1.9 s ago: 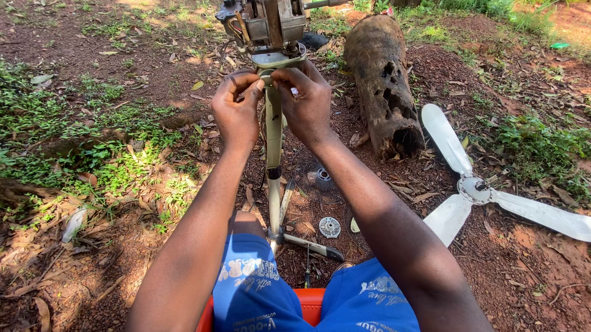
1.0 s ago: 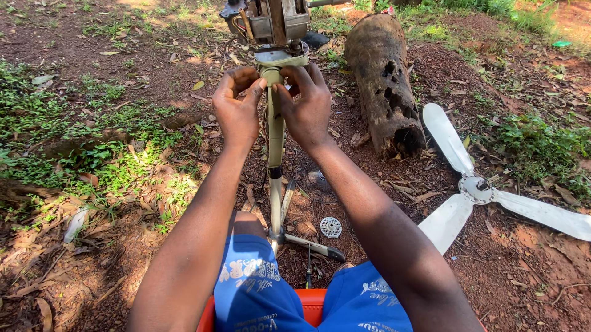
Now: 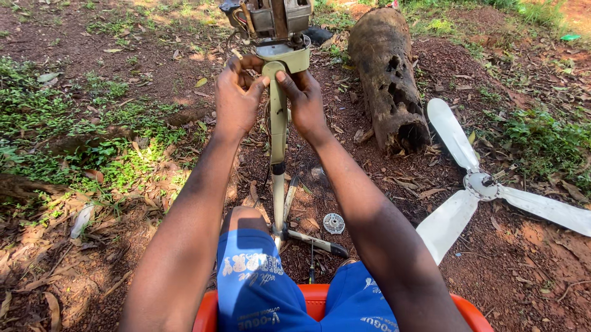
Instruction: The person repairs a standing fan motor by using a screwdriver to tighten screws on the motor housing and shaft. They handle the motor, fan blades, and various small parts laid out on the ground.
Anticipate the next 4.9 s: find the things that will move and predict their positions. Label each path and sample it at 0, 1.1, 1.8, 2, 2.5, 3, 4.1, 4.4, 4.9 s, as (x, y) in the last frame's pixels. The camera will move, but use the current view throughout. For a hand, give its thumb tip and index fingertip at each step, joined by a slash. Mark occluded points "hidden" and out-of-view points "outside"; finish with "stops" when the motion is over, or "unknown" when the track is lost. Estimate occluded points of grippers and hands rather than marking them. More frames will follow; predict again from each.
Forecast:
left hand: (266, 79)/(259, 65) (270, 68)/(264, 48) (269, 75)/(259, 50) (274, 74)/(266, 48) (251, 57)/(247, 44) (256, 49)/(247, 40) (243, 87)/(236, 79) (260, 155)/(249, 145) (267, 168)/(265, 150)
right hand: (281, 75)/(276, 70) (279, 71)/(276, 66) (279, 74)/(279, 69) (280, 73)/(279, 69) (278, 60)/(283, 50) (287, 49)/(293, 38) (304, 215)/(305, 208) (305, 219)/(305, 213) (285, 172)/(303, 150)

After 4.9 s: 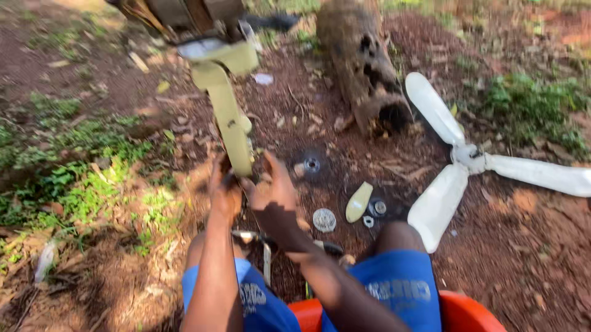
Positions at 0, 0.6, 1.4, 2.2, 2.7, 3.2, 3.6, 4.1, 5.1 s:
standing fan with exposed motor: (231, 124) (225, 138) (229, 125) (201, 266) stops
left hand: (234, 179)/(230, 160) (232, 176)/(218, 168) (208, 173)/(213, 166) (288, 172)/(302, 176) (292, 192)/(305, 196) (319, 190)/(332, 195) (327, 199)/(336, 208) (349, 248)/(351, 238) (348, 257)/(352, 239)
right hand: (249, 187)/(267, 158) (247, 158)/(244, 136) (308, 176)/(291, 173) (422, 181)/(400, 177) (373, 152)/(370, 160) (380, 209)/(377, 214) (366, 214)/(367, 212) (367, 218)/(368, 209) (377, 208)/(377, 205)

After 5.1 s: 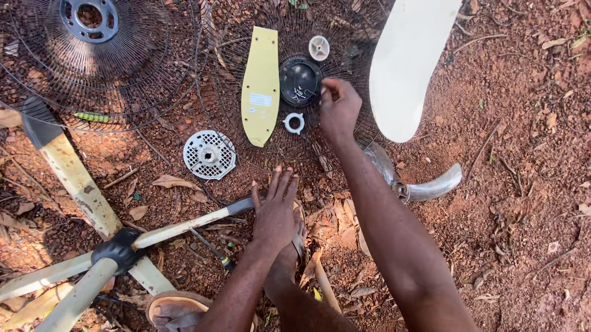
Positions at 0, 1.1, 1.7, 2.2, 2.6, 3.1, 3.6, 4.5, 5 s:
black and yellow screwdriver: (217, 254) (217, 254) (217, 254) (217, 254) (217, 254) (217, 254) (217, 254) (160, 251) outside
left hand: (296, 214)/(294, 177) (296, 216)/(295, 179) (299, 215)/(294, 179) (250, 203)/(260, 195) (236, 211)/(248, 191) unknown
right hand: (326, 89)/(325, 80) (331, 63)/(324, 58) (323, 56)/(325, 53) (259, 213)/(261, 207) (253, 201)/(257, 194) unknown

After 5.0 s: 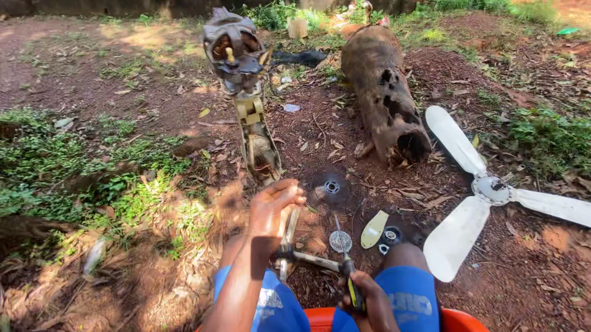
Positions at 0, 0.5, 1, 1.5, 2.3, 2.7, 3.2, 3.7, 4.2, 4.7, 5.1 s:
standing fan with exposed motor: (260, 148) (260, 148) (260, 148) (260, 148) (249, 132) (248, 132) (247, 132) (247, 133) (247, 131) (244, 137) (247, 129)
black and yellow screwdriver: (347, 266) (319, 252) (308, 249) (305, 251) (303, 221) (289, 203) (285, 197) (281, 197) (281, 197) (279, 199) (278, 191)
left hand: (290, 195)/(292, 188) (257, 182)/(268, 178) (257, 184)/(266, 180) (258, 186)/(265, 183) (265, 163)/(272, 163) (258, 152)/(264, 148) (260, 152)/(262, 144) (262, 152)/(259, 144) (260, 152)/(259, 145) (257, 158)/(257, 148) (267, 170)/(262, 158)
right hand: (356, 276)/(348, 274) (335, 283)/(324, 268) (321, 280)/(314, 262) (319, 284)/(313, 264) (312, 257)/(316, 234) (295, 235)/(299, 216) (290, 229)/(297, 211) (283, 229)/(291, 211) (284, 229)/(290, 212) (286, 223)/(289, 209) (294, 211)/(292, 196)

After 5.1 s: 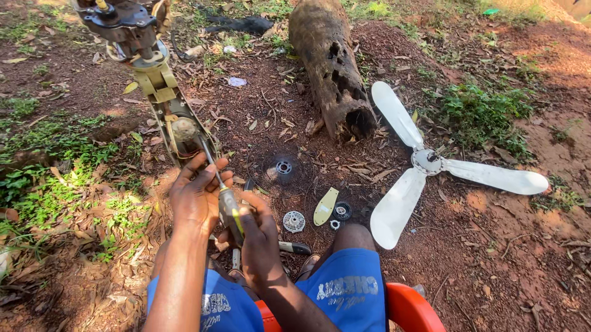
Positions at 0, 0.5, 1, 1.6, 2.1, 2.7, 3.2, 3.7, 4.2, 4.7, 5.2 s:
left hand: (211, 169)/(205, 157) (209, 166)/(205, 156) (206, 161)/(205, 156) (208, 161)/(210, 157) (209, 159)/(212, 157) (214, 163)/(219, 159) (213, 162)/(220, 157) (212, 161)/(214, 157) (213, 159)/(219, 156) (211, 159)/(215, 158) (209, 158)/(212, 159)
right hand: (242, 211)/(239, 195) (237, 219)/(255, 190) (236, 226)/(250, 201) (241, 223)/(245, 207) (240, 228)/(248, 202) (251, 224)/(254, 212) (242, 235)/(256, 202) (248, 228)/(254, 209) (248, 232)/(259, 214) (244, 228)/(255, 211) (240, 233)/(252, 217)

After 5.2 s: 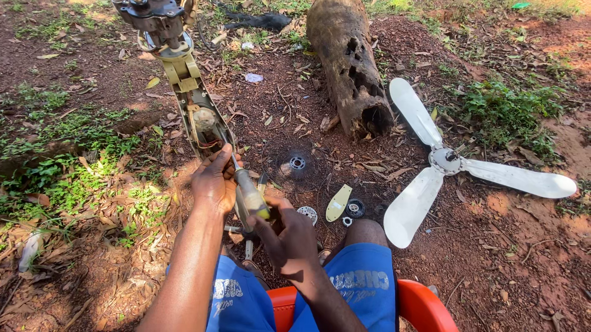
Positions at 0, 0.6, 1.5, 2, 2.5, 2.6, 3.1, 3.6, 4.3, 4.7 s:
standing fan with exposed motor: (203, 118) (203, 118) (221, 239) stops
black and yellow screwdriver: (243, 177) (247, 176) (337, 163) (342, 161) (348, 211) (352, 212) (360, 220) (363, 212) (356, 206) (354, 204)
small round cream knob: (353, 207) (353, 207) hidden hidden (348, 207) (350, 204) (355, 213) (351, 227) stops
left hand: (226, 149)/(229, 150) (226, 154)/(230, 152) (284, 161)/(298, 159) (303, 168)/(312, 171) (309, 203)/(312, 208) (312, 206)/(315, 210) (322, 217)/(325, 220) (316, 209)/(326, 215) (318, 202)/(328, 211) (314, 211)/(322, 221)
right hand: (254, 218)/(265, 206) (256, 218)/(270, 195) (325, 174)/(320, 170) (339, 163)/(338, 161) (349, 215)/(350, 210) (351, 209)/(352, 205) (358, 219)/(359, 219) (356, 212)/(356, 213) (352, 206)/(352, 206) (351, 207)/(351, 206)

